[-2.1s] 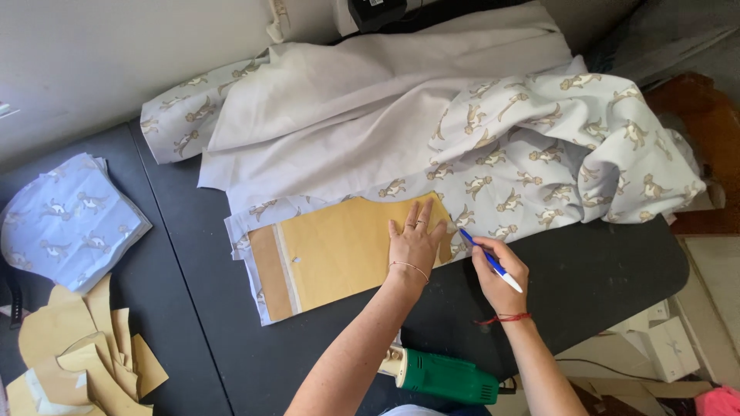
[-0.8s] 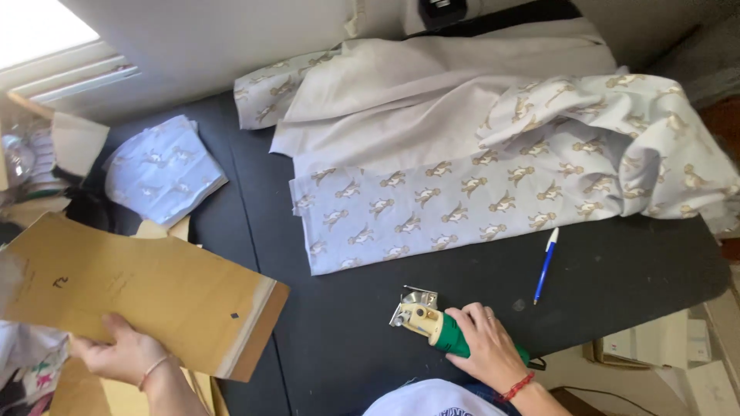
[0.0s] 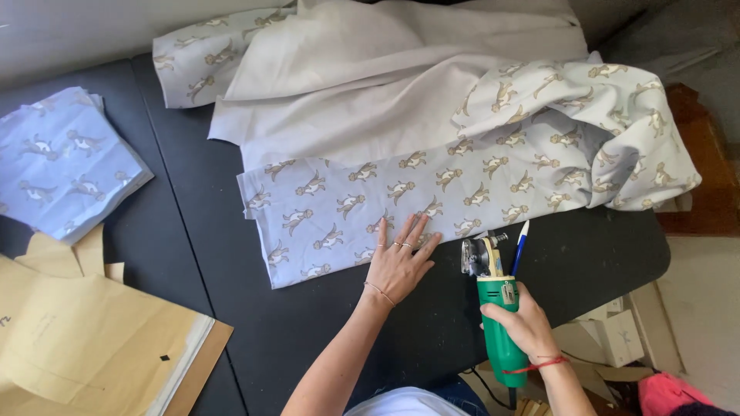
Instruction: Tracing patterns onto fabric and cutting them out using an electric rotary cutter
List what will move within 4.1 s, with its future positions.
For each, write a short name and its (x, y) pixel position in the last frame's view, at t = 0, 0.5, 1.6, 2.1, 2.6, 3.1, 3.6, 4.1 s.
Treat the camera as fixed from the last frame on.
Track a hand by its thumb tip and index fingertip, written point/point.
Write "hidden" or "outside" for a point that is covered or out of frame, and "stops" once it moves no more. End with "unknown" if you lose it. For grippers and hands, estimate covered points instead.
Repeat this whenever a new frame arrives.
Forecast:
green electric rotary cutter: (499, 310) (492, 283) (507, 253) (499, 214) (509, 161) (484, 153) (457, 160) (424, 157)
left hand: (433, 262)/(440, 233) (430, 256)/(439, 227) (431, 256)/(439, 227) (432, 253)/(440, 225) (431, 250)/(437, 224) (429, 251)/(435, 226) (371, 216)/(368, 194) (372, 217)/(372, 189)
right hand: (485, 306)/(492, 293) (474, 273)/(485, 264) (483, 250)/(502, 238) (474, 215)/(490, 201) (515, 187)/(506, 161) (498, 171)/(485, 158) (461, 181)/(443, 144) (421, 186)/(424, 157)

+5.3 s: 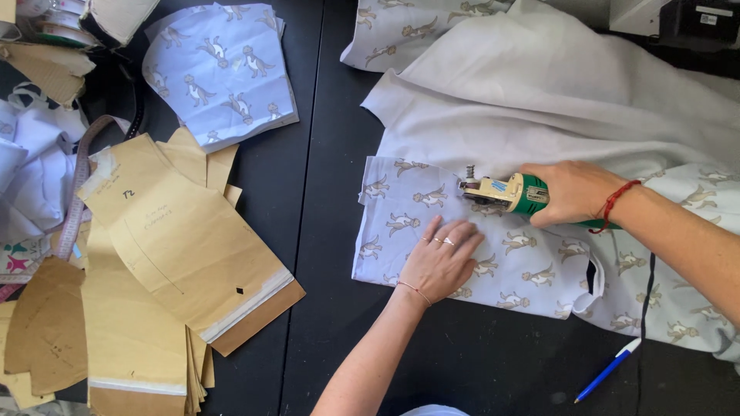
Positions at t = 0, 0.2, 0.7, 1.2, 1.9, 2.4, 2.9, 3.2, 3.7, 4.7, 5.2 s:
green electric rotary cutter: (526, 194) (533, 198) (517, 198) (540, 208) (543, 213) (545, 217) (546, 215) (550, 217) (545, 218) (551, 207) (544, 211)
left hand: (473, 259)/(482, 233) (471, 265)/(468, 221) (472, 265)/(473, 223) (466, 243)/(443, 193) (472, 248)/(449, 193) (472, 249)/(450, 193) (472, 249)/(451, 193) (472, 249)/(449, 192) (473, 249)/(451, 192) (476, 249)/(452, 192) (471, 248)/(457, 197)
right hand: (537, 222)/(516, 186) (541, 227)/(529, 196) (529, 226)/(511, 190) (551, 238)/(543, 208) (553, 244)/(539, 208) (556, 247)/(538, 209) (556, 244)/(539, 206) (562, 250)/(539, 208) (557, 246)/(534, 206) (558, 236)/(549, 199) (553, 239)/(536, 203)

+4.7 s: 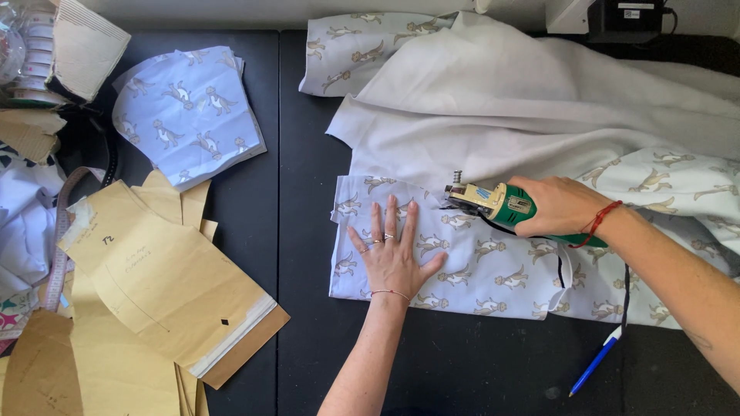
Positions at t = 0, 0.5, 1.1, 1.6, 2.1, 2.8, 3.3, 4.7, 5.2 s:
green electric rotary cutter: (511, 206) (504, 210) (495, 208) (497, 207) (503, 218) (503, 236) (504, 226) (483, 217) (451, 207)
dinosaur-print fabric bodice piece: (443, 254) (443, 254) (432, 251) (380, 238) (378, 233) (377, 233) (377, 238) (432, 268) (432, 268)
left hand: (447, 254)/(414, 202) (442, 253)/(420, 206) (505, 284)/(509, 266) (374, 270)/(339, 272) (431, 230)/(410, 196) (434, 236)/(419, 201) (418, 235)/(394, 221) (449, 264)/(447, 238) (450, 264)/(447, 238)
right hand: (519, 232)/(509, 197) (514, 237)/(497, 203) (509, 234)/(497, 204) (509, 235)/(496, 203) (506, 249)/(497, 211) (486, 262)/(497, 224) (497, 257)/(498, 218) (487, 243)/(473, 203) (449, 236)/(450, 198)

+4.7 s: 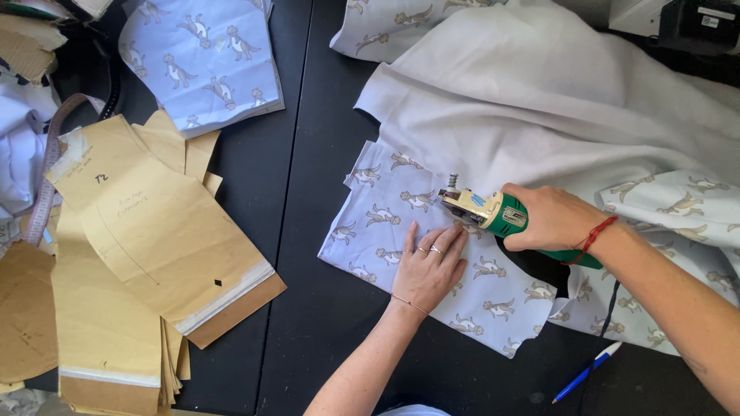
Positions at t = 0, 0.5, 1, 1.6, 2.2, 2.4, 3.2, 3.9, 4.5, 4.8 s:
green electric rotary cutter: (506, 216) (477, 201) (443, 183) (384, 161) (548, 380) (520, 396) outside (356, 386) (342, 324) (378, 385)
dinosaur-print fabric bodice piece: (439, 257) (439, 257) (439, 257) (439, 257) (440, 274) (435, 297) (426, 307) stops
thin fabric scrap strip: hidden hidden hidden hidden hidden hidden hidden (293, 339) (269, 376) outside
left hand: (461, 260)/(466, 232) (462, 259)/(465, 232) (463, 260)/(465, 234) (453, 263)/(457, 238) (347, 299)/(331, 302) (349, 353)/(330, 356) (301, 374)/(293, 383) (295, 387)/(285, 397) outside outside
right hand: (508, 244)/(497, 200) (469, 231)/(474, 191) (432, 213)/(442, 178) (374, 194)/(378, 153) outside/(552, 385) outside/(521, 395) outside (304, 415)/(342, 387) (287, 356)/(320, 330) outside/(340, 396)

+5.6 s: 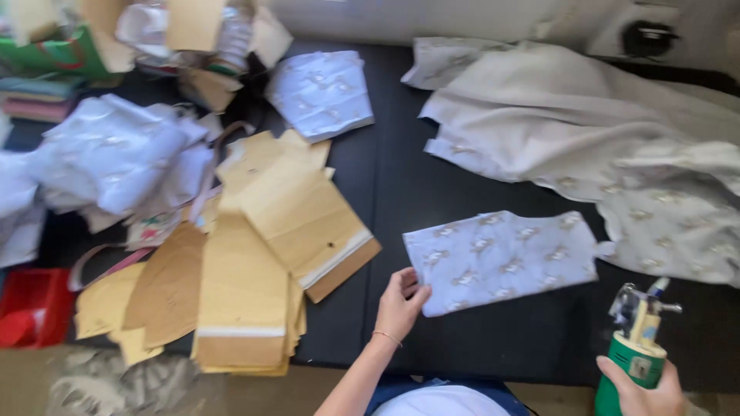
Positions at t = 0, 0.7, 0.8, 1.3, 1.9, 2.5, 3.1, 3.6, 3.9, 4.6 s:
brown paper bodice pattern with diamond mark: (301, 217) (301, 217) (301, 217) (301, 217) (296, 209) (481, 308) outside outside hidden hidden
blue and white pen: (657, 289) (657, 289) (657, 289) (642, 311) (539, 307) outside outside outside outside (477, 367)
green electric rotary cutter: (635, 356) (690, 335) (698, 333) stops
dinosaur-print fabric bodice piece: (503, 261) (441, 264) (441, 265) (439, 267) (432, 268) stops
stack of brown paper patterns: (246, 289) (246, 289) (246, 289) (246, 289) (246, 289) (246, 289) (246, 289) (246, 289) (246, 289) (243, 258)
left hand: (428, 288)/(415, 272) (543, 303)/(536, 263) (541, 297)/(538, 266) (458, 299)/(448, 285) (292, 247)/(266, 247) (472, 364)/(459, 313) outside outside outside (294, 288)/(276, 264)
right hand: (603, 359)/(643, 356) (670, 331)/(728, 323) (681, 327)/(739, 317) (628, 318)/(639, 331) (508, 290)/(503, 315) (540, 390)/(534, 400) outside outside outside (436, 353)/(432, 343)

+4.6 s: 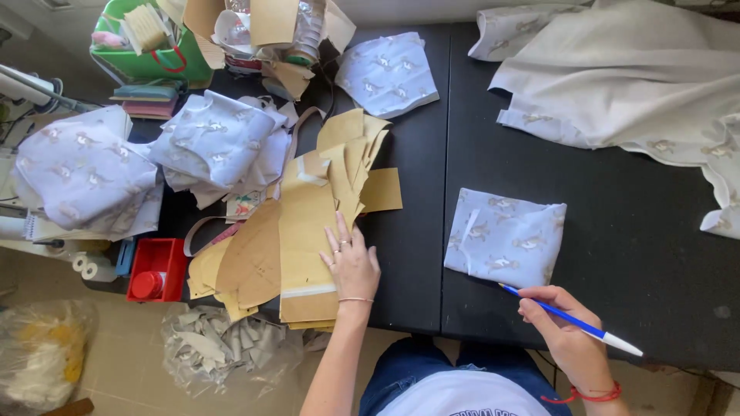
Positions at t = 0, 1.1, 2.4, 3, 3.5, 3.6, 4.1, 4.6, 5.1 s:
blue and white pen: (570, 319) (587, 252) (575, 226) (587, 224) (616, 249) (615, 264) (724, 288) (727, 260) (737, 262)
stack of brown paper patterns: (324, 225) (328, 208) (335, 204) (331, 221) stops
roll of masking tape: hidden hidden (328, 154) (356, 103) (555, 233) (555, 242) (579, 269) (569, 281) (570, 283)
left hand: (372, 251)/(356, 227) (321, 228)/(314, 206) (311, 142)/(315, 157) (362, 118)/(356, 129) (548, 237)/(562, 235) (549, 253)/(556, 261) (562, 282)/(554, 302) (572, 288)/(551, 306) (574, 286)/(555, 309)
right hand: (525, 303)/(519, 295) (540, 248)/(534, 238) (532, 224)/(528, 217) (554, 199)/(539, 192) (575, 232)/(574, 221) (578, 246)/(570, 238) (624, 247)/(628, 242) (576, 253)/(596, 282) (583, 248)/(597, 280)

